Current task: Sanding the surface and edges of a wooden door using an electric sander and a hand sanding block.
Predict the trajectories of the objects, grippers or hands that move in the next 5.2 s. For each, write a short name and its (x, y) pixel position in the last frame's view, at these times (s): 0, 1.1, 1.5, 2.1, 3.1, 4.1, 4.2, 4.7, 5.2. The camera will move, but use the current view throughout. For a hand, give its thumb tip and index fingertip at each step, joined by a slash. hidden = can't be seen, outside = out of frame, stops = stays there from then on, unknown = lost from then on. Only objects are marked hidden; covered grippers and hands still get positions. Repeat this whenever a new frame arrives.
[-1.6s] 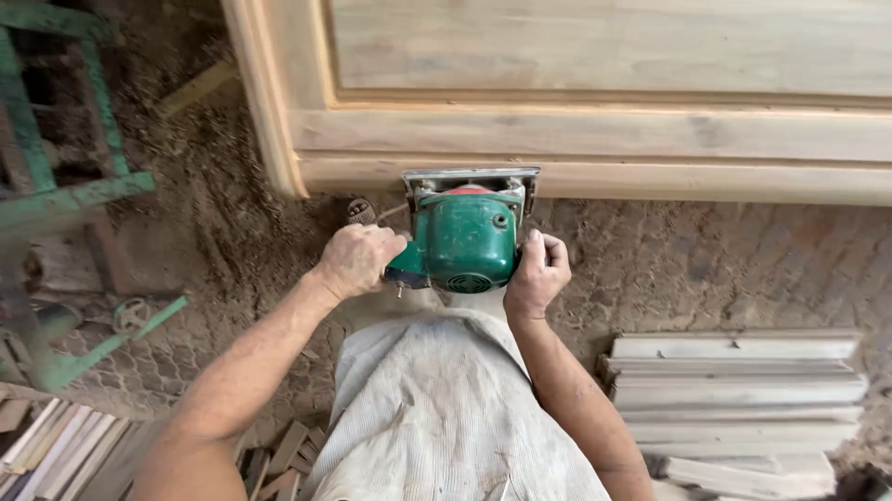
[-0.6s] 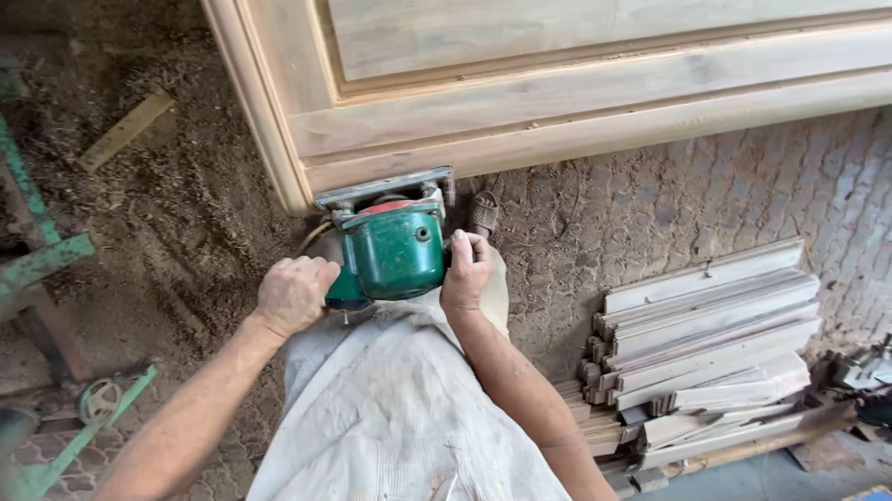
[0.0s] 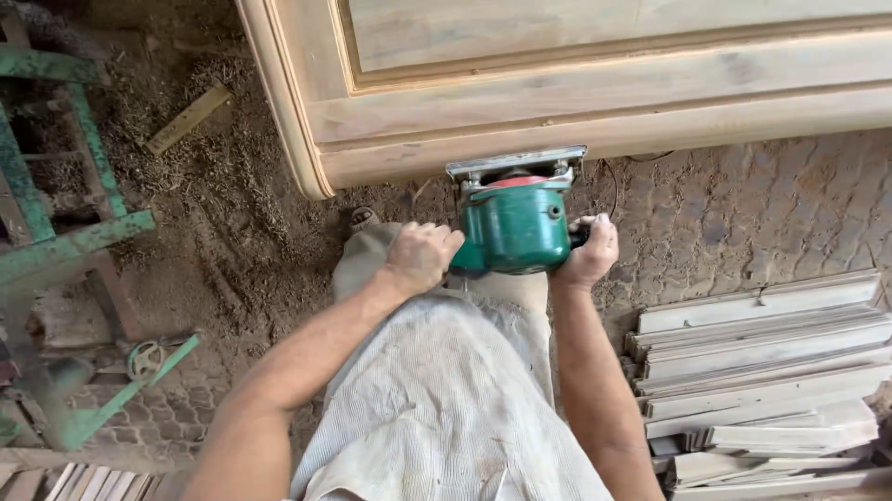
green electric sander: (516, 220) (488, 219) (569, 213) (581, 212) (425, 211) (372, 203) (385, 203) (550, 184) (824, 118)
left hand: (454, 240)/(450, 246) (425, 266)/(426, 246) (489, 256)/(501, 239) (497, 252)/(510, 236) (355, 264)/(360, 242) (312, 266)/(313, 237) (316, 264)/(317, 237) (466, 232)/(470, 203) (709, 139)/(731, 128)
right hand: (607, 214)/(586, 222) (571, 216)/(557, 222) (661, 213)/(632, 218) (680, 210)/(656, 217) (509, 191)/(497, 199) (445, 178)/(441, 185) (457, 174)/(450, 183) (637, 164)/(623, 174) outside

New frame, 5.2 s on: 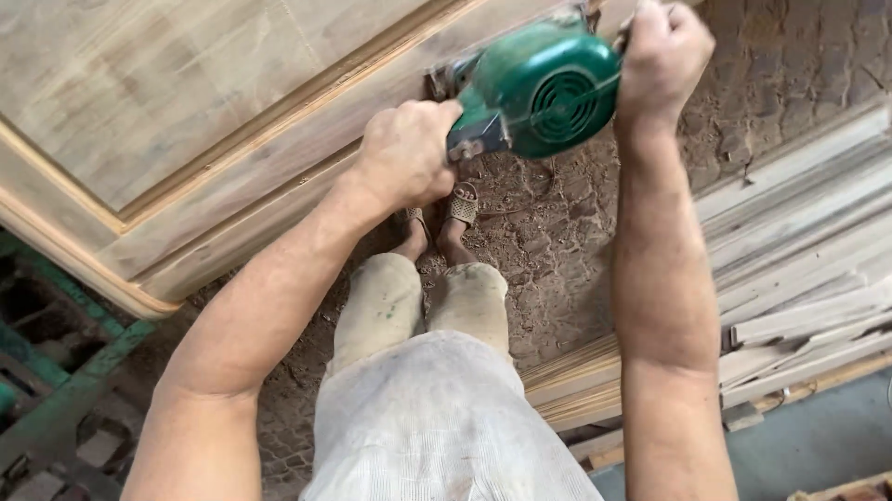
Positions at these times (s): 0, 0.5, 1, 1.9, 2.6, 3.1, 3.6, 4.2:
green electric sander: (537, 86) (408, 199) (537, 127) (821, 19) outside outside outside outside
left hand: (432, 157)/(447, 137) (352, 283)/(351, 242) (468, 203)/(461, 176) (722, 115)/(712, 73) outside outside (858, 83)/(861, 45) outside
right hand: outside/(636, 46) (475, 153)/(473, 165) (624, 58)/(613, 78) outside outside outside outside outside

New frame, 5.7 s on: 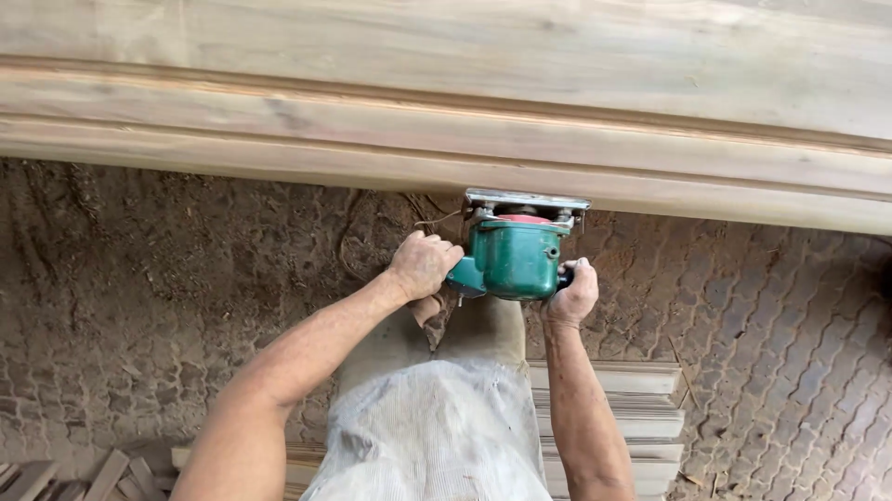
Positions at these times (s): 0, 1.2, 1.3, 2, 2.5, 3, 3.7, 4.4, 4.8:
green electric sander: (517, 250) (127, 229) (85, 222) outside outside outside (119, 242) (180, 201) (206, 221)
left hand: (447, 260)/(453, 257) (61, 246)/(69, 244) (21, 239)/(29, 237) outside outside outside (49, 261)/(58, 253) (94, 208)/(114, 202) (119, 246)/(142, 236)
right hand: (586, 258)/(572, 265) (160, 231)/(161, 237) (115, 229)/(117, 236) outside (29, 246)/(28, 256) (39, 202)/(39, 213) (173, 252)/(166, 261) (239, 197)/(234, 208) (269, 213)/(262, 226)

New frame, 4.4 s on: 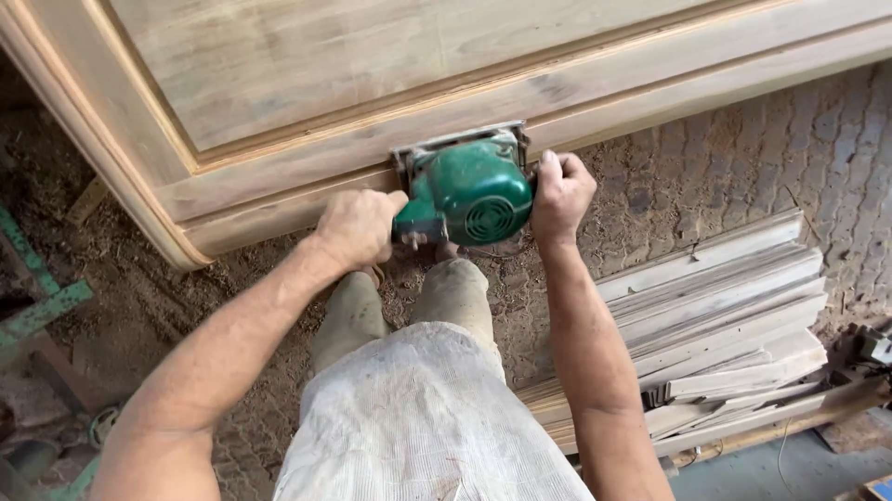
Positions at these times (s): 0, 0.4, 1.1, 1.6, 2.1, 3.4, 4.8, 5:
green electric sander: (471, 186) (501, 196) (536, 227) (571, 198) (635, 123) (703, 156) (704, 188) (726, 181)
left hand: (382, 226)/(393, 215) (419, 250)/(431, 236) (464, 278)/(476, 259) (491, 254)/(500, 240) (524, 175)/(537, 162) (608, 213)/(621, 201) (631, 232)/(640, 217) (649, 229)/(659, 213)
right hand: (547, 157)/(536, 171) (572, 163)/(564, 179) (611, 205)/(599, 219) (657, 166)/(641, 187) (720, 70)/(704, 94) (798, 113)/(777, 137) (784, 164)/(765, 178) (813, 158)/(791, 174)

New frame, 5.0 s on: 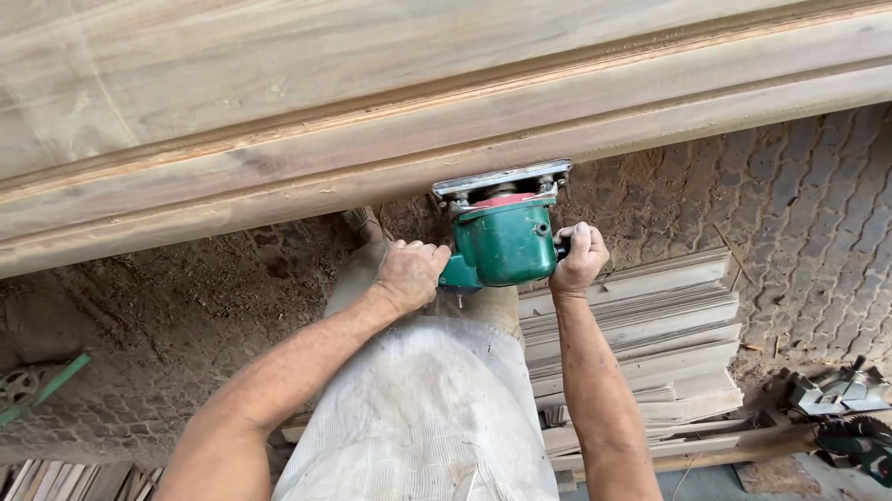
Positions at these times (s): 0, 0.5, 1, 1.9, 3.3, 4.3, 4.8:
green electric sander: (505, 234) (544, 208) (595, 171) (603, 218) (754, 151) (707, 211) (721, 203)
left hand: (430, 274)/(439, 259) (456, 245)/(466, 235) (482, 216)/(499, 199) (524, 263)/(535, 247) (625, 206)/(639, 183) (631, 247)/(634, 234) (624, 249)/(638, 230)
right hand: (587, 222)/(567, 236) (638, 185)/(615, 204) (694, 125)/(672, 149) (691, 200)/(672, 213) (879, 101)/(850, 125) (790, 192)/(771, 205) (820, 183)/(799, 202)

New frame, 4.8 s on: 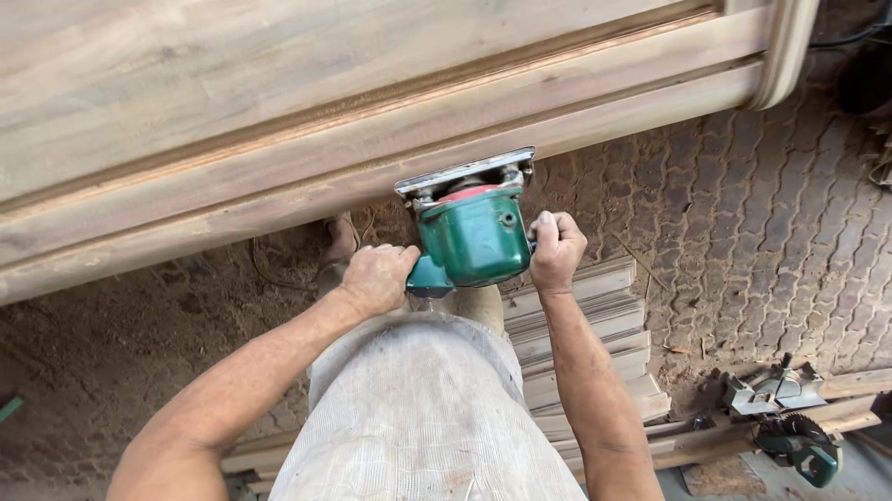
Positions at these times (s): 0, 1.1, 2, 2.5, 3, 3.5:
green electric sander: (472, 230) (554, 198) (530, 211) (586, 175) (605, 210) (624, 214)
left hand: (399, 276)/(411, 257) (469, 249)/(475, 236) (458, 257)/(463, 246) (483, 213)/(491, 198) (530, 261)/(537, 247) (546, 262)/(545, 247)
right hand: (544, 211)/(531, 229) (637, 162)/(621, 185) (612, 192)/(590, 211) (685, 136)/(661, 161) (692, 194)/(673, 212) (713, 196)/(696, 216)

